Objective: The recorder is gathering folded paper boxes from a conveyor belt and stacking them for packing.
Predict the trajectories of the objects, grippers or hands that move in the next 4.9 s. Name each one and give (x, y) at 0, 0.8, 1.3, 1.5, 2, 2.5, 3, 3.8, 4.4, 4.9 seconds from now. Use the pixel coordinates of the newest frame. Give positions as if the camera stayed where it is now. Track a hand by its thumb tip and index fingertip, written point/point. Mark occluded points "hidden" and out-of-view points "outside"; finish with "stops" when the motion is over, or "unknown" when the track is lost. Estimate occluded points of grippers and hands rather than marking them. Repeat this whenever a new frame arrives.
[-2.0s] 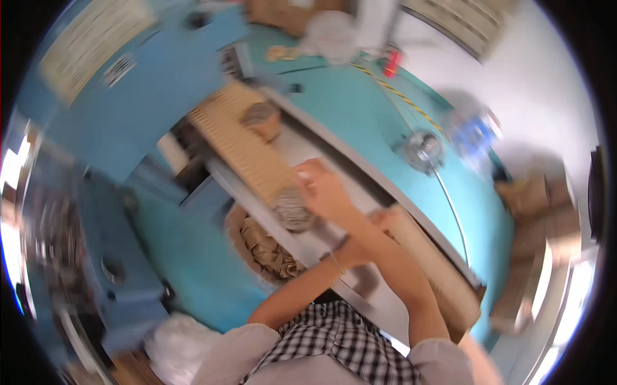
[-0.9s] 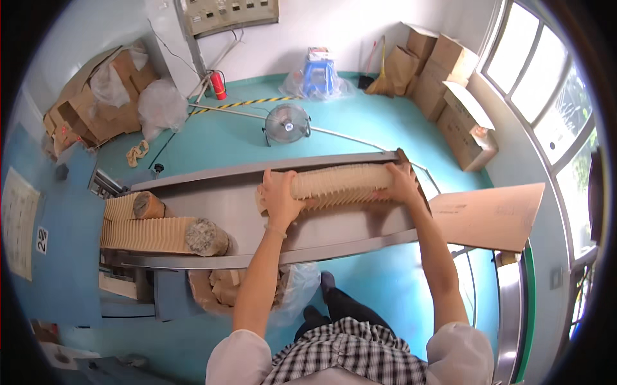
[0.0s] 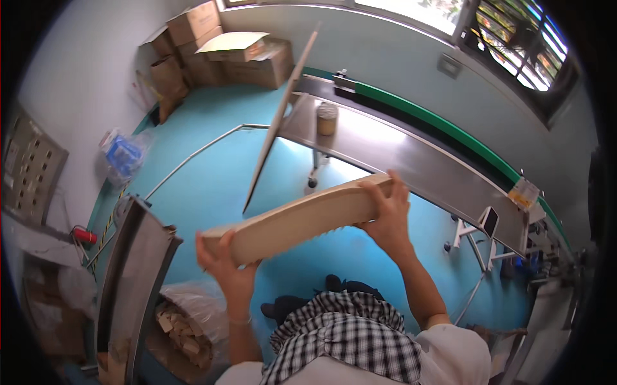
long row of folded tan paper: (299, 219) (397, 171) (397, 161) (394, 152) (389, 147) (389, 143) (389, 139) (387, 137) stops
folded tan paper bundle: hidden hidden hidden hidden (460, 105) (507, 90) stops
folded tan paper bundle: hidden hidden hidden hidden hidden hidden (467, 108) (491, 94) stops
left hand: (258, 256)/(229, 234) (368, 166)/(367, 138) (370, 154)/(350, 129) (358, 148)/(345, 126) (433, 161)/(438, 143) (439, 166)/(434, 156) (433, 163)/(433, 152) (429, 162)/(433, 147) (427, 161)/(428, 149) (428, 162)/(432, 146)
right hand: (350, 226)/(359, 187) (428, 201)/(443, 185) (445, 191)/(451, 190) (436, 177)/(445, 175) (443, 165)/(440, 173) (448, 159)/(444, 163) (444, 163)/(441, 167) (435, 157)/(435, 162) (435, 161)/(431, 170) (440, 159)/(440, 168)

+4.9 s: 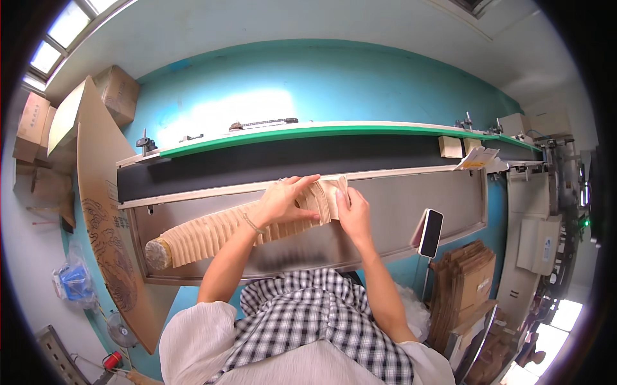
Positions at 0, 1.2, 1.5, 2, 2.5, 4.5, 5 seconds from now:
long row of folded tan paper: (236, 226) (234, 227) (236, 227) (234, 227) (225, 229) (221, 230) (220, 231)
folded tan paper bundle: (335, 195) (331, 196) (488, 158) stops
folded tan paper bundle: hidden hidden hidden (341, 177) (470, 156) stops
folded tan paper bundle: hidden hidden hidden hidden (305, 205) (428, 163) (428, 163)
left hand: (317, 219)/(317, 175) (317, 218)/(311, 185) (315, 219)/(310, 183) (308, 223)/(306, 182) (301, 221)/(296, 187) (296, 221)/(291, 188) (292, 223)/(284, 190)
right hand: (336, 191)/(341, 199) (334, 192)/(331, 200) (330, 186)/(329, 184) (342, 177)/(338, 182) (319, 198)/(315, 201) (317, 185)/(315, 186) (318, 178)/(318, 179)

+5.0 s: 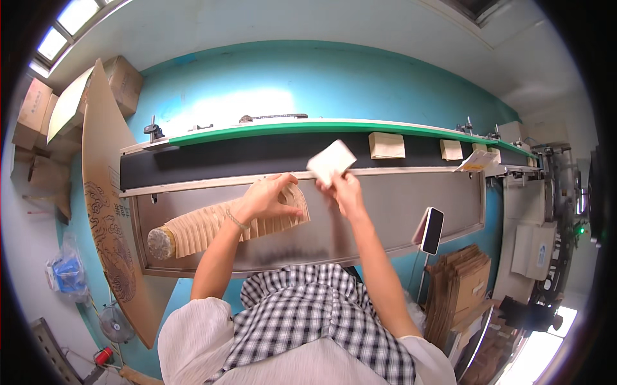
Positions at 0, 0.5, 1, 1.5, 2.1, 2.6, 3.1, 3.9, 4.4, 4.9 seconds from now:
long row of folded tan paper: (227, 221) (217, 223) (212, 222) (210, 224) (210, 224) (205, 223) (200, 225) (198, 225) (196, 226) (194, 230)
folded tan paper bundle: (331, 162) (433, 151) (433, 151) (433, 151) (433, 151) (433, 151) (433, 151) (433, 151) hidden hidden
folded tan paper bundle: hidden (291, 201) (393, 152) (393, 152) (393, 152) (393, 152) (393, 152) (393, 152) (393, 152) hidden
folded tan paper bundle: hidden hidden (271, 203) (363, 150) stops
folded tan paper bundle: hidden hidden hidden (263, 202) (387, 149) stops
folded tan paper bundle: hidden hidden hidden hidden hidden (269, 189) (387, 149) stops
folded tan paper bundle: hidden hidden hidden hidden hidden hidden (244, 209) (327, 149) stops
folded tan paper bundle: hidden hidden hidden hidden hidden hidden hidden (257, 210) (475, 140) (475, 140)
folded tan paper bundle: hidden hidden hidden hidden hidden hidden hidden hidden (215, 215) (456, 137)
left hand: (300, 215)/(293, 183) (291, 216)/(287, 183) (287, 219)/(282, 185) (282, 214)/(276, 182) (276, 218)/(270, 185) (271, 219)/(265, 187) (264, 224)/(258, 191) (258, 227)/(251, 194) (253, 229)/(248, 193) (246, 219)/(233, 191)
right hand: (326, 173)/(325, 174) (307, 196)/(309, 193) (296, 193)/(298, 191) (281, 197)/(291, 186) (309, 173)/(306, 179) (298, 185)/(298, 185) (273, 202)/(275, 201) (274, 210)/(278, 209) (253, 206)/(259, 204) (277, 185)/(277, 189)

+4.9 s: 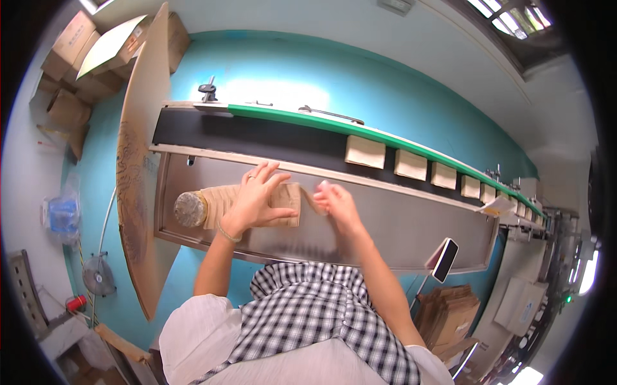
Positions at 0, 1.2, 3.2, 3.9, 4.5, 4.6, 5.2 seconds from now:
long row of folded tan paper: (233, 204) (298, 190) (317, 192) (324, 194) (313, 189) (316, 190) (324, 196)
folded tan paper bundle: hidden (369, 194) (503, 188) stops
folded tan paper bundle: hidden hidden (352, 194) (441, 174) stops
folded tan paper bundle: hidden hidden hidden (402, 192) (390, 195) (393, 189) (488, 182)
left hand: (291, 207)/(286, 176) (310, 204)/(268, 172) (333, 209)/(310, 174) (337, 209)/(315, 174) (327, 210)/(311, 173) (328, 210)/(312, 174) (338, 212)/(316, 173)
right hand: (325, 183)/(321, 186) (341, 185)/(333, 191) (350, 186)/(350, 184) (348, 191)/(348, 191) (343, 204)/(339, 205) (359, 194)/(355, 193) (347, 203)/(340, 204)

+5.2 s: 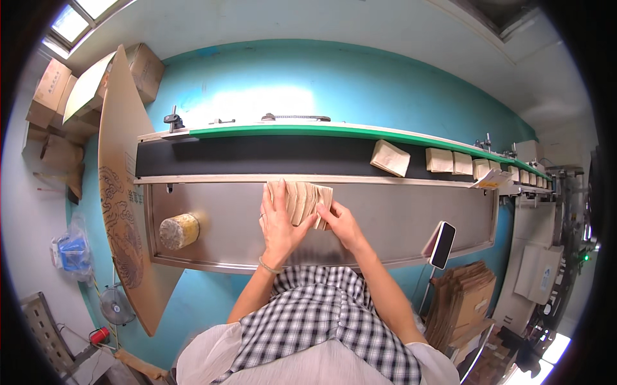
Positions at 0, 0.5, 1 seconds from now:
long row of folded tan paper: (294, 201) (298, 201) (316, 199)
folded tan paper bundle: (324, 204) (369, 153) (369, 153)
right hand: (321, 204)/(317, 205) (408, 169)/(407, 171) (329, 197)/(334, 194)

